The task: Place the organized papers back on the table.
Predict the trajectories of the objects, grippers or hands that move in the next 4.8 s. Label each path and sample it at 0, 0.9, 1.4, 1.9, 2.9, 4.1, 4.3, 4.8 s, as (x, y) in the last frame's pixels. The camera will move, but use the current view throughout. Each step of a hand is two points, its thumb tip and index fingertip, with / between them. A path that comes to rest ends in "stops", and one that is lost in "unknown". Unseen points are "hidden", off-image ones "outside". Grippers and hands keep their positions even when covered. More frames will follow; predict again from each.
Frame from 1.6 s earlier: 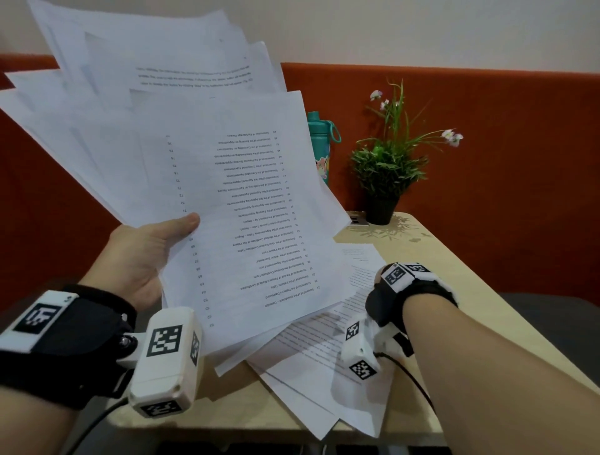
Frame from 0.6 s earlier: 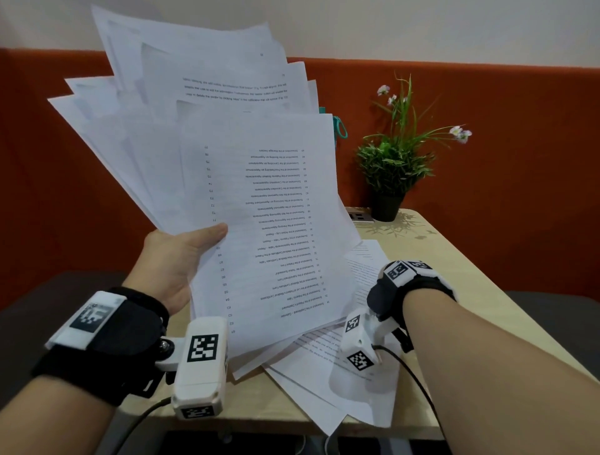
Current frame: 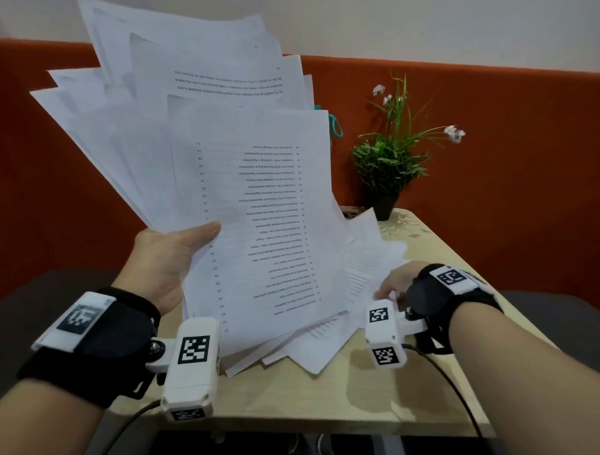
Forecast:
thick stack of printed papers: (230, 192) (209, 217) (248, 218) (281, 261) (308, 182) (300, 144) (279, 138) (294, 161)
few loose printed sheets: (345, 293) (408, 95) (308, 256) (301, 273) hidden hidden hidden hidden
left hand: (220, 230)/(218, 217) (199, 238)/(193, 231) (253, 246)/(260, 239) (263, 199)/(264, 199) (269, 118)/(245, 97) (266, 165)/(245, 143) (245, 141)/(234, 130) (247, 121)/(209, 105)
right hand: (377, 292)/(382, 282) (486, 96)/(472, 75) (374, 223)/(363, 225) (361, 246)/(349, 243) (377, 108)/(388, 112) (351, 68)/(358, 78) (324, 122)/(345, 121) (337, 129)/(351, 129)

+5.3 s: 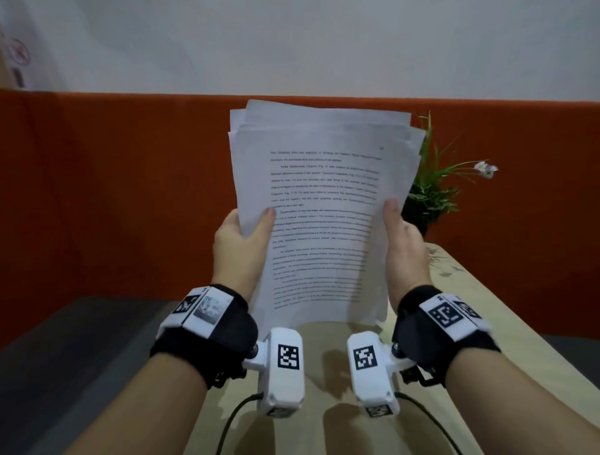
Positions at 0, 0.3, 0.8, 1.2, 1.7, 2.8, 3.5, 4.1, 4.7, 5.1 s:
thick stack of printed papers: (323, 218) (321, 218) (312, 224) (313, 233) (316, 234) (330, 231) (331, 271) (332, 206) (312, 243) (345, 200)
left hand: (273, 207)/(269, 209) (278, 215)/(268, 210) (271, 185)/(221, 162) (364, 155)/(338, 76) (346, 176)/(315, 98) (244, 199)/(240, 190) (252, 257)/(252, 245) (283, 183)/(236, 173) (267, 222)/(271, 217) (283, 178)/(283, 173)
right hand: (391, 196)/(370, 218) (361, 218)/(366, 225) (358, 207)/(362, 198) (355, 203)/(351, 197) (354, 195)/(349, 193) (412, 211)/(420, 203) (404, 247)/(409, 247) (381, 185)/(383, 183) (352, 261)/(361, 258) (386, 193)/(390, 185)

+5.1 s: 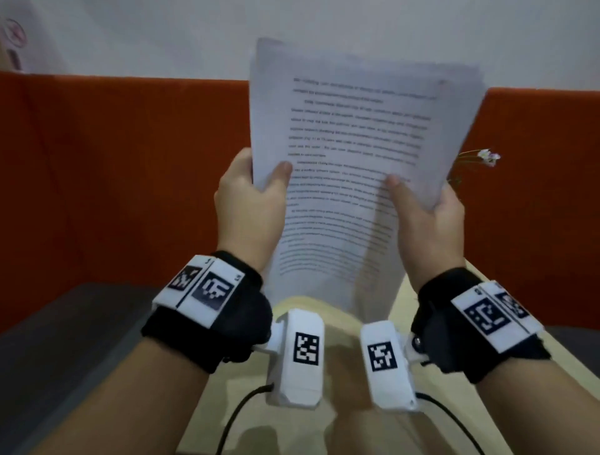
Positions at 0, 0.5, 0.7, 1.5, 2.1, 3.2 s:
thick stack of printed papers: (349, 183) (344, 216) (348, 215) (346, 217) (331, 226) (269, 346)
left hand: (287, 160)/(286, 155) (269, 170)/(258, 160) (276, 186)/(276, 174) (274, 214)/(270, 202) (255, 273)/(255, 256) (190, 362)/(192, 341)
right hand: (390, 176)/(394, 168) (414, 169)/(418, 170) (411, 189)/(406, 184) (410, 210)/(408, 201) (396, 278)/(382, 273) (337, 375)/(333, 341)

